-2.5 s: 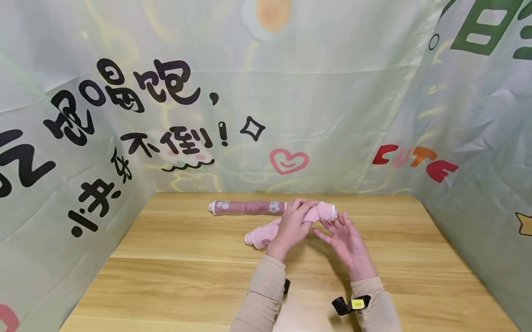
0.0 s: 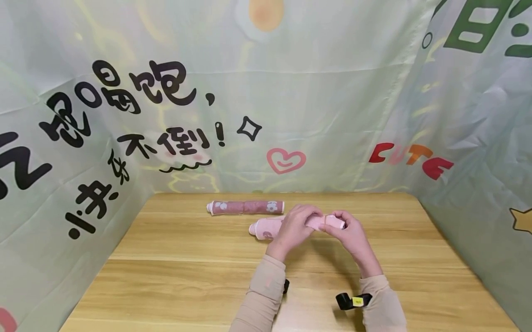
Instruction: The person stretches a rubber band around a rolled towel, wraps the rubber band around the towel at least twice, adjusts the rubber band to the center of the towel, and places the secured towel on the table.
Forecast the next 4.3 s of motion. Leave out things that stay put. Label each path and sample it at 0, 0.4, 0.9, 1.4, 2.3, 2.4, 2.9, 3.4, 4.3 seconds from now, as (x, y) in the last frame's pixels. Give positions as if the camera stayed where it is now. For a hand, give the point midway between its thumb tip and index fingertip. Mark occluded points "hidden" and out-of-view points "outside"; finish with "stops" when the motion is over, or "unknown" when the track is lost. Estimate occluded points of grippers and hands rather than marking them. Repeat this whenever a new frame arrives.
light pink rolled towel: (298, 225) (297, 224) (297, 223) (299, 217) (322, 215) (323, 214) (330, 211) (337, 219) (342, 225)
thin rubber band: (324, 221) (322, 220) (321, 219) (319, 209) (319, 205) (319, 204) (319, 202) (317, 210) (313, 216)
left hand: (326, 221) (323, 219) (322, 218) (321, 208) (319, 199) (319, 199) (319, 200) (318, 207) (312, 215)
right hand: (331, 222) (330, 220) (330, 219) (329, 218) (328, 219) (330, 219) (345, 219) (352, 223) (351, 226)

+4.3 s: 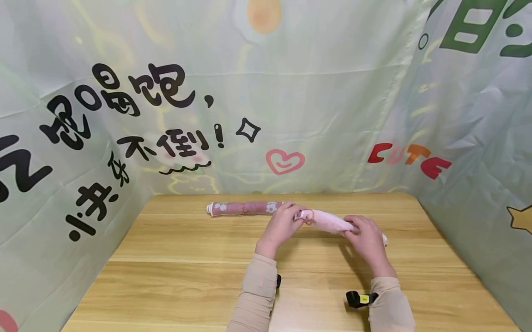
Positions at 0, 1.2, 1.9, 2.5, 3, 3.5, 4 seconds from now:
thin rubber band: (313, 217) (310, 217) (312, 219) (315, 219) (322, 222) (329, 225) (325, 225)
left hand: (311, 215) (305, 214) (309, 218) (312, 219) (317, 222) (324, 227) (325, 228)
right hand: (350, 226) (333, 224) (317, 226) (319, 226) (334, 224) stops

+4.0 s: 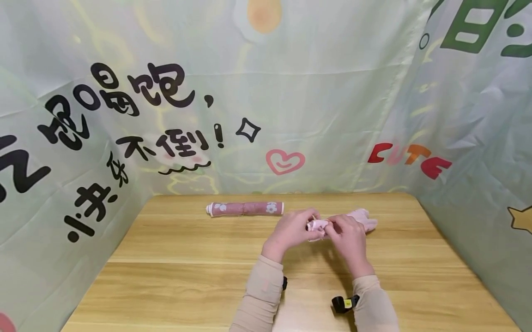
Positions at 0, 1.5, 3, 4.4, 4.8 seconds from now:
light pink rolled towel: (341, 224) (338, 229) (337, 227) (333, 232) (334, 235)
thin rubber band: (326, 226) (324, 225) (317, 220) (308, 223) (309, 224)
left hand: (326, 229) (316, 220) (315, 218) (305, 223) (307, 223)
right hand: (334, 224) (335, 225) (329, 226) (316, 227) (312, 231)

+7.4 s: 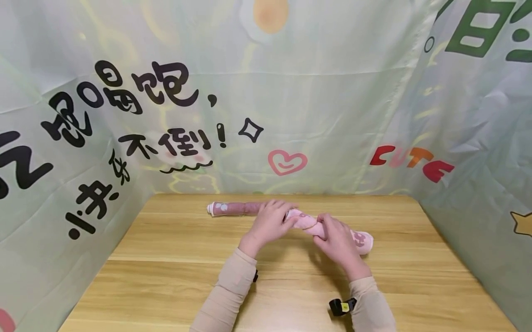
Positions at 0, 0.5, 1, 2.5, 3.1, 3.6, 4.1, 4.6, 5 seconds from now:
thin rubber band: (312, 226) (310, 227) (310, 226) (310, 228) (315, 226) (324, 225) (323, 226) (320, 227) (317, 225)
left hand: (303, 215) (310, 226) (309, 224) (305, 225) (305, 223) (306, 222) (305, 218) (304, 220) (310, 224)
right hand: (321, 230) (320, 231) (320, 231) (316, 237) (317, 228) (332, 219) (324, 224) (326, 230) (329, 227)

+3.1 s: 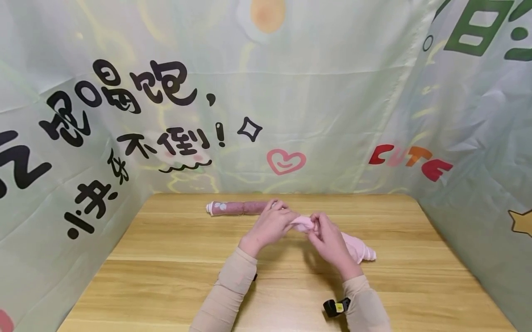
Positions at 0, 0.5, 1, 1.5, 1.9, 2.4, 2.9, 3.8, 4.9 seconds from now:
light pink rolled towel: (328, 234) (323, 226) (323, 226) (321, 228) (322, 226) (322, 224) (317, 225) (316, 228) (317, 229)
right hand: (316, 228) (331, 219) (323, 223) (325, 229) (328, 226) (330, 224) (325, 227) (318, 228) (327, 223)

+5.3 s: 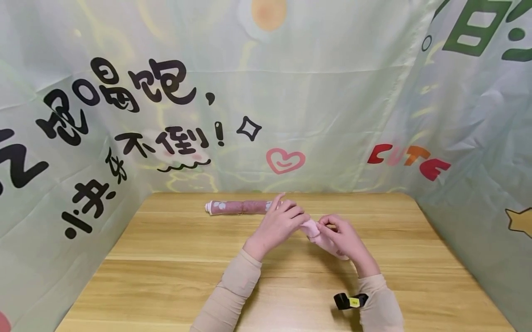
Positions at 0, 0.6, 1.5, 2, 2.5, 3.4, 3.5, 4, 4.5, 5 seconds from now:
left hand: (311, 223) (314, 226) (303, 215) (302, 214) (312, 224) (309, 220) stops
right hand: (323, 228) (334, 235) (320, 231) (321, 231) (327, 227) (324, 224) (321, 226) (319, 225) (326, 232) (326, 224)

